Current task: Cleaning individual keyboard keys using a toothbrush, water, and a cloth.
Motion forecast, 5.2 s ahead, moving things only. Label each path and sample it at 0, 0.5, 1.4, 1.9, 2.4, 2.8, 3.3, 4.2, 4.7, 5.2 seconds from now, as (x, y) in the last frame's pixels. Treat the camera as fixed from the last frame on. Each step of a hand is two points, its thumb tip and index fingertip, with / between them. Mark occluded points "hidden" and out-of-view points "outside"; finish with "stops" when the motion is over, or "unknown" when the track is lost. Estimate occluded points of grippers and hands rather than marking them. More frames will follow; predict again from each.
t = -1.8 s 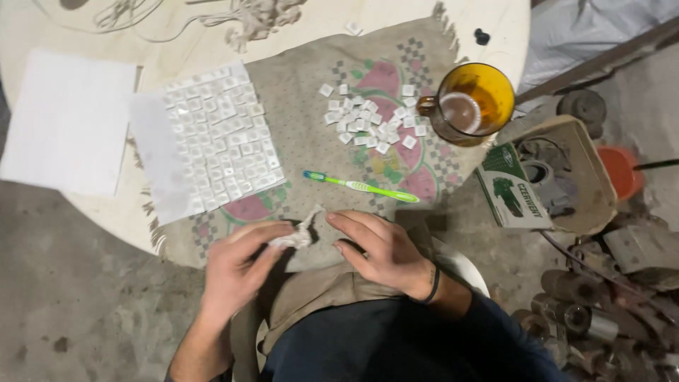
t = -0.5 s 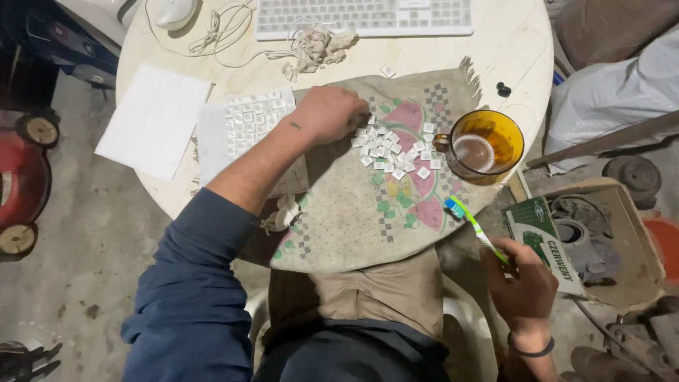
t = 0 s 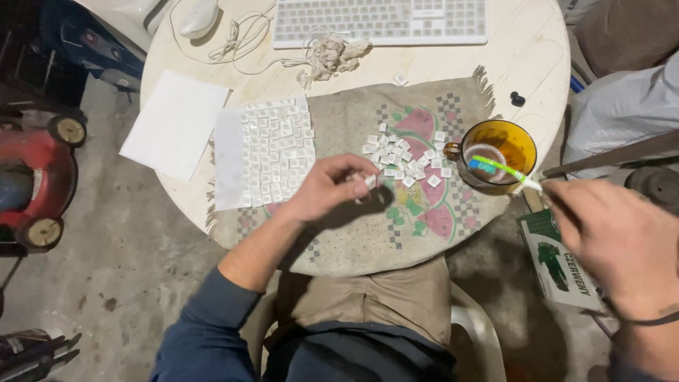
green and white toothbrush: (517, 176) (521, 158) (461, 230) (446, 246) (444, 238) (434, 240) (411, 236) (409, 226) (409, 233) (414, 230)
white keycap: (370, 181) (359, 218) (397, 217) (408, 225) (401, 221) (393, 218) (377, 204) stops
left hand: (370, 192)/(375, 175) (354, 225)/(356, 214) (393, 228)/(402, 211) (405, 232)/(406, 189) (399, 233)/(405, 197) (394, 229)/(402, 203) (376, 215)/(380, 191) (381, 217)/(379, 201) (375, 213)/(378, 198) (373, 216)/(378, 206)
right hand: (554, 195)/(558, 185) (559, 161)/(545, 157) (475, 257)/(475, 233) (464, 262)/(462, 244) (463, 260)/(456, 241) (448, 253)/(444, 239) (421, 251)/(421, 235) (419, 242)/(420, 226) (419, 245)/(418, 231) (425, 243)/(427, 228)

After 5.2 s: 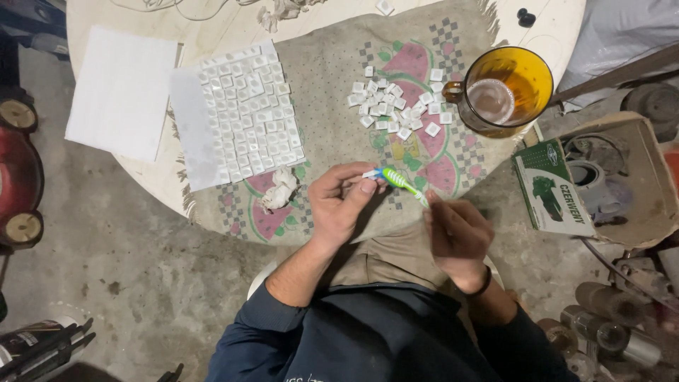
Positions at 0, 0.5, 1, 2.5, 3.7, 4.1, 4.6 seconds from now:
green and white toothbrush: (418, 195) (421, 199) (414, 195) (440, 206) (425, 211) (425, 212) (423, 206)
white keycap: (370, 175) (380, 179) (380, 178) (378, 196) (366, 207) (369, 202) (366, 180)
left hand: (370, 185)/(374, 171) (376, 186)/(376, 178) (380, 187)/(381, 179) (380, 202)/(385, 194) (376, 215)/(381, 208) (368, 206)/(370, 203) (362, 186)/(363, 174)
right hand: (431, 207)/(432, 191) (430, 213)/(432, 196) (421, 210)/(421, 195) (464, 214)/(455, 204) (443, 214)/(434, 208) (444, 216)/(433, 210) (437, 221)/(432, 204)

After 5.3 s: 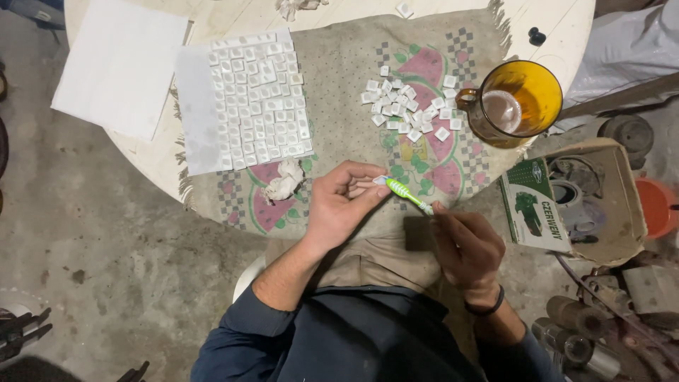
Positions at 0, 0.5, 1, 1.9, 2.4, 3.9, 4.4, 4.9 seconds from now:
green and white toothbrush: (423, 206) (411, 207) (419, 180) stops
small crumpled white cloth: (283, 180) (283, 180) (283, 180) (328, 193) (347, 206) (365, 265) (354, 258) (346, 260)
white keycap: (380, 180) (373, 190) (354, 204) (300, 202) hidden hidden hidden hidden
left hand: (381, 191)/(378, 171) (393, 204)/(391, 164) (355, 215)/(354, 197) (295, 208)/(294, 190) (351, 222)/(347, 181) (354, 254)/(368, 247) (353, 259)/(365, 253) (340, 258)/(365, 245)
right hand: (436, 223)/(438, 205) (426, 220)/(424, 204) (433, 192)/(434, 178) (335, 203)/(333, 191) (381, 210)/(375, 215) (368, 283)/(363, 238) (369, 273)/(366, 234) (353, 263)/(348, 251)

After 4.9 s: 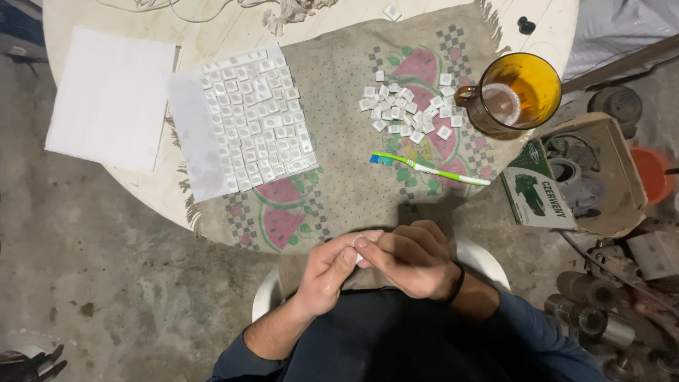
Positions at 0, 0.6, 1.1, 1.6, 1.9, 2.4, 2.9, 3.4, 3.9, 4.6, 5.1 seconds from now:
small crumpled white cloth: (360, 255) (360, 243) (359, 229) (362, 226) (350, 221) (367, 232) (370, 233) (365, 225) (370, 208) (371, 25) (341, 15)
white keycap: hidden hidden hidden hidden hidden hidden hidden hidden hidden (278, 223) (214, 218)
left hand: (352, 253)/(374, 238) (358, 241)/(369, 226) (344, 224)/(358, 211) (351, 223)/(362, 212) (346, 225)/(345, 190) (350, 235)/(352, 226) (349, 253)/(346, 255) (353, 245)/(341, 227) (351, 233)/(358, 213) (279, 232)/(277, 209) (208, 224)/(206, 211)
right hand: (368, 256)/(363, 245) (369, 241)/(363, 234) (368, 238)/(377, 212) (362, 230)/(360, 223) (366, 219)/(365, 204) (374, 239)/(378, 236) (377, 229)/(385, 218) (375, 228)/(374, 219) (374, 209)/(371, 195) (387, 23)/(403, 15) (329, 195)/(322, 172)

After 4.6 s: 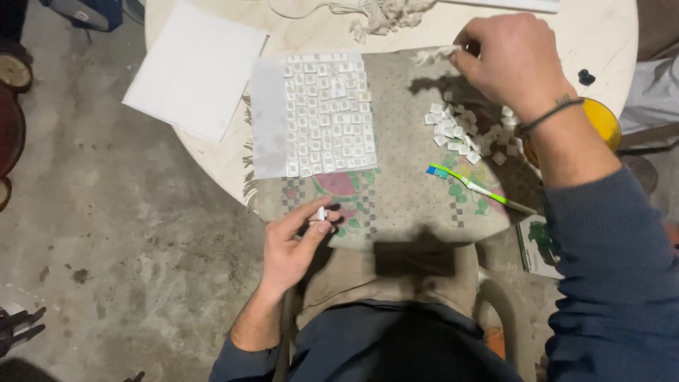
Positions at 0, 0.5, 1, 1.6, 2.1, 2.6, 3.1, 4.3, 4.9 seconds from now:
green and white toothbrush: (477, 188) (477, 188) (477, 188) (477, 188) (477, 188) (477, 188) (477, 188) (561, 148) (583, 156)
small crumpled white cloth: (435, 54) (405, 42) stops
white keycap: (321, 214) (264, 198) (261, 169) (256, 166) (268, 170) (278, 167) stops
white keycap: hidden hidden hidden hidden hidden hidden hidden (413, 185) (431, 197)
left hand: (324, 221)/(325, 199) (261, 201)/(262, 189) (258, 167)/(258, 162) (255, 173)/(248, 162) (260, 174)/(253, 169) (266, 176)/(260, 171) (407, 151)/(417, 126) (412, 193)/(420, 180) (428, 206)/(435, 189)
right hand: (453, 54)/(467, 50) (392, 187)/(388, 166) (453, 271)/(455, 255) (428, 258)/(437, 259) (425, 260)/(432, 258) (437, 277)/(441, 276) (475, 252)/(469, 235) (595, 162)/(596, 156) (605, 165)/(607, 151)

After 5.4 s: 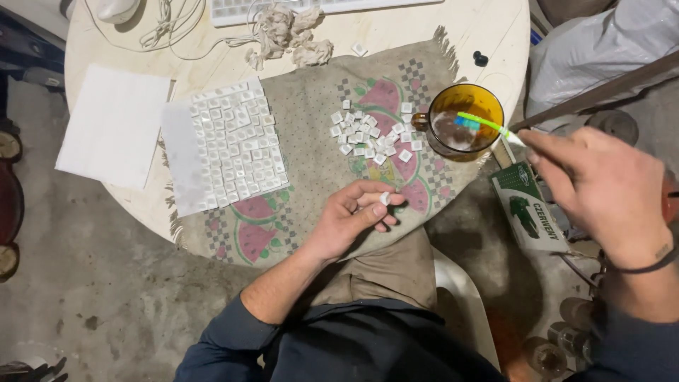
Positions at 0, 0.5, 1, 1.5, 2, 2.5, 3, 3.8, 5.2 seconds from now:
green and white toothbrush: (505, 132) (481, 228) (453, 228) (421, 225) (412, 228) (419, 220) (419, 221) (403, 231) (381, 231)
white keycap: (384, 198) (461, 210) (429, 208) (388, 209) (364, 202) (370, 209) (369, 215) (359, 211) (345, 203)
left hand: (382, 208)/(391, 191) (457, 217)/(466, 205) (428, 214)/(439, 198) (389, 216)/(398, 198) (360, 207)/(371, 194) (366, 217)/(377, 205) (363, 223)/(372, 210) (357, 218)/(363, 205) (346, 214)/(344, 202)
right hand: (528, 157)/(528, 141) (493, 250)/(500, 237) (464, 243)/(467, 237) (429, 238)/(427, 230) (428, 237)/(424, 231) (439, 235)/(429, 225) (429, 236)/(423, 231) (411, 238)/(409, 234) (384, 248)/(386, 240)

